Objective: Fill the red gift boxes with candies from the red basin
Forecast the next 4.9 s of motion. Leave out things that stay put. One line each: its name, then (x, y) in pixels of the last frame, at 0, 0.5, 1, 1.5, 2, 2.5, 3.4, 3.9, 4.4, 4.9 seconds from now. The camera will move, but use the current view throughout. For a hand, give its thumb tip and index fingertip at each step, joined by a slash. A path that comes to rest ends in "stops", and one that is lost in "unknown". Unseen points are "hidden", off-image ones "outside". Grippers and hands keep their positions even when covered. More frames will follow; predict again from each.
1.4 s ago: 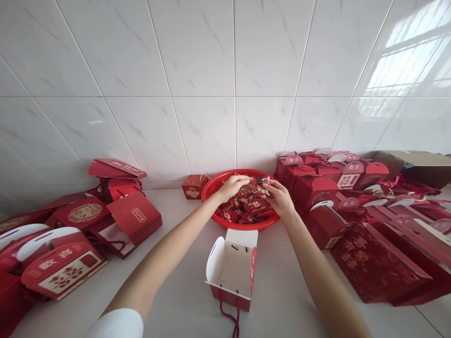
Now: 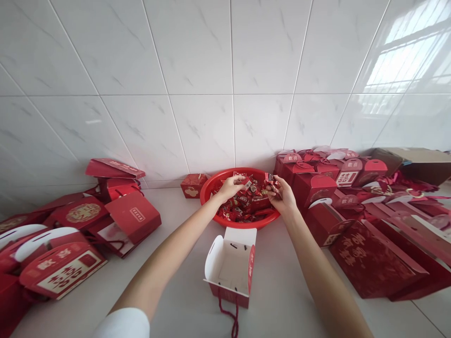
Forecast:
red gift box with cord handles: (230, 270) (230, 270) (230, 270) (230, 270) (230, 270) (234, 274) (229, 278) (228, 279) (228, 289) (226, 286)
handful of red wrapped candies: (271, 188) (271, 188) (270, 189) (269, 188) (257, 189) (237, 228) (217, 259) (207, 293) stops
left hand: (246, 188)/(248, 181) (260, 214)/(263, 210) unknown
right hand: (271, 175)/(274, 180) (271, 175)/(275, 180) (270, 174)/(275, 180) (268, 177)/(272, 181) (261, 180)/(266, 183) (239, 217)/(245, 209) (218, 221)/(223, 224) (226, 254)/(215, 261) (253, 276)/(246, 268) (263, 283)/(250, 263)

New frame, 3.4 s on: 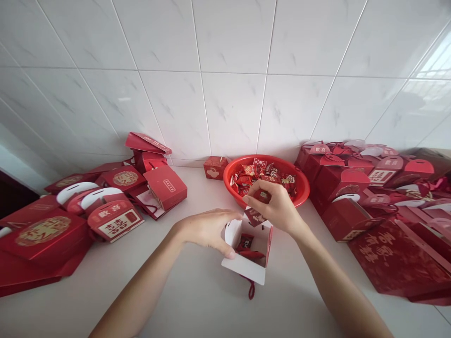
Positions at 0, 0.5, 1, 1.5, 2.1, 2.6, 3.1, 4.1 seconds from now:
red gift box with cord handles: (248, 250) (247, 250) (249, 257) (246, 255) (241, 256) stops
handful of red wrapped candies: (254, 225) (245, 251) (245, 251) (245, 251) (245, 251) hidden hidden hidden
left hand: (235, 259)/(244, 220) (233, 259)/(243, 225) (229, 261)/(254, 234) (219, 249)/(240, 230) (222, 279)/(233, 231) (228, 243)/(233, 228) (233, 249)/(231, 241) (244, 264)/(243, 239)
right hand: (247, 197)/(251, 201) (253, 227)/(242, 231) (277, 249)/(270, 242) (284, 257)/(272, 239) (267, 248)/(257, 228) (267, 247)/(259, 235) (265, 271)/(256, 254) (252, 261)/(250, 235)

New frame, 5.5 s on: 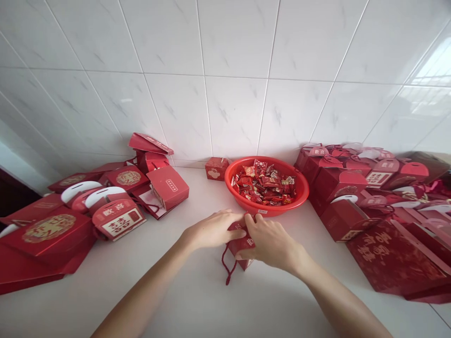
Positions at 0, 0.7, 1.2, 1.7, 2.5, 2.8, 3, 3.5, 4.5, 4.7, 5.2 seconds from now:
red gift box with cord handles: (242, 242) (279, 243) (408, 165) (395, 178) (388, 190) (388, 194) (388, 192) (380, 189) stops
left hand: (244, 233)/(243, 232) (256, 244)/(270, 218) (256, 237)/(261, 226) (256, 238)/(260, 230) (257, 243)/(259, 235) (257, 247)/(258, 238) (257, 248)/(259, 240) (257, 252)/(259, 244) (256, 255)/(260, 246) (253, 253)/(259, 244) (174, 174)/(175, 167)
right hand: (239, 255)/(246, 232) (280, 246)/(280, 220) (401, 158)/(420, 151) (388, 172)/(401, 168) (370, 171)/(383, 166) (369, 179)/(376, 174) (370, 175)/(380, 175) (360, 176)/(369, 174) (317, 191)/(311, 185) (316, 185)/(308, 183) (265, 223)/(260, 225)

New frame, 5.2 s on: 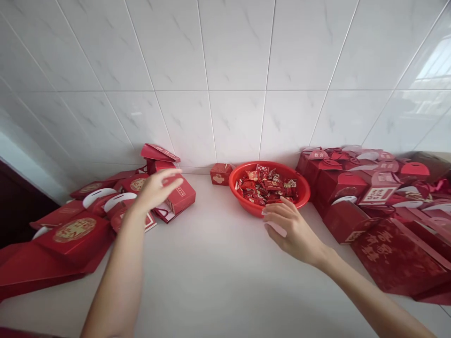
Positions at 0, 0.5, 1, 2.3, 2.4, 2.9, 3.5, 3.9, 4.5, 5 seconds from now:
red gift box with double-happiness panel: (175, 197) (208, 211) (242, 227) (243, 239) (245, 238) stops
handful of red and white wrapped candies: hidden hidden hidden hidden hidden hidden (266, 176) (271, 180) (273, 187) (274, 185)
right hand: (268, 222)/(264, 225) (249, 224)/(247, 224) (256, 224)/(255, 227) (263, 237)/(254, 217) (267, 213)/(263, 210) (280, 199)/(273, 185) (261, 183)/(263, 190) (268, 180)/(275, 187) (273, 183)/(268, 182) (268, 181)/(271, 184)

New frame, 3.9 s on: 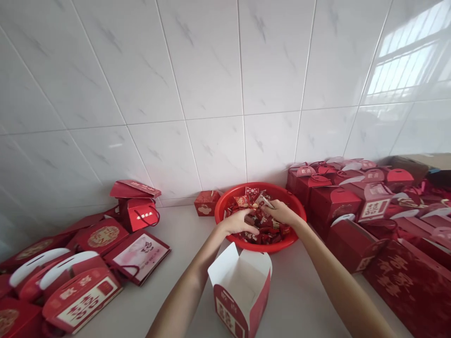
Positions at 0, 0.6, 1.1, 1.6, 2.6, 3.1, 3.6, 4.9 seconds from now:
handful of red and white wrapped candies: (264, 206) (267, 213) (267, 213) (271, 212) (277, 209) (276, 211) (271, 212) (268, 213)
left hand: (259, 235)/(258, 210) (253, 226)/(259, 213) (255, 218)/(257, 197) (253, 226)/(260, 215) (256, 243)/(262, 234) (259, 238)/(264, 230) (258, 211)/(256, 198) (261, 210)/(257, 200)
right hand: (260, 206)/(269, 213) (266, 209)/(260, 208) (259, 209)/(263, 211) (271, 201)/(278, 202) (276, 188)/(278, 194) (276, 200)/(275, 195) (276, 202)/(273, 197) (267, 197)/(264, 203)

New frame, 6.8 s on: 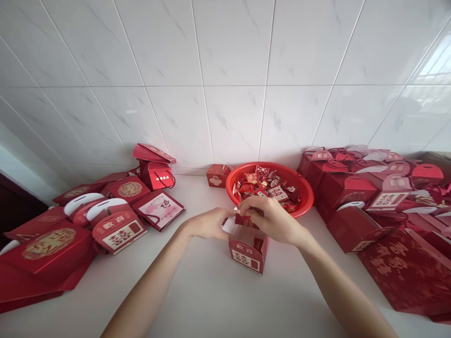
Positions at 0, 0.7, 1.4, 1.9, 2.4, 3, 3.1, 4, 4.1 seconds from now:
red gift box with double-happiness panel: (248, 244) (241, 245) (238, 250) (250, 264) (251, 264) (253, 265) (252, 263) (248, 260) (248, 261)
handful of red and white wrapped candies: (250, 220) (247, 254) (247, 254) (247, 254) (247, 254) (247, 254) hidden hidden hidden
left hand: (233, 240)/(245, 223) (221, 238)/(241, 213) (227, 251)/(232, 233) (227, 266)/(237, 264) (228, 252)/(236, 259) (247, 285)/(241, 277) (249, 279)/(246, 266) (256, 268)/(249, 251) (256, 268)/(246, 250)
right hand: (255, 213)/(243, 220) (257, 211)/(251, 211) (247, 235)/(243, 217) (248, 236)/(247, 228) (267, 225)/(255, 225) (265, 242)/(250, 229) (266, 249)/(252, 229) (253, 271)/(246, 244) (251, 273)/(251, 251)

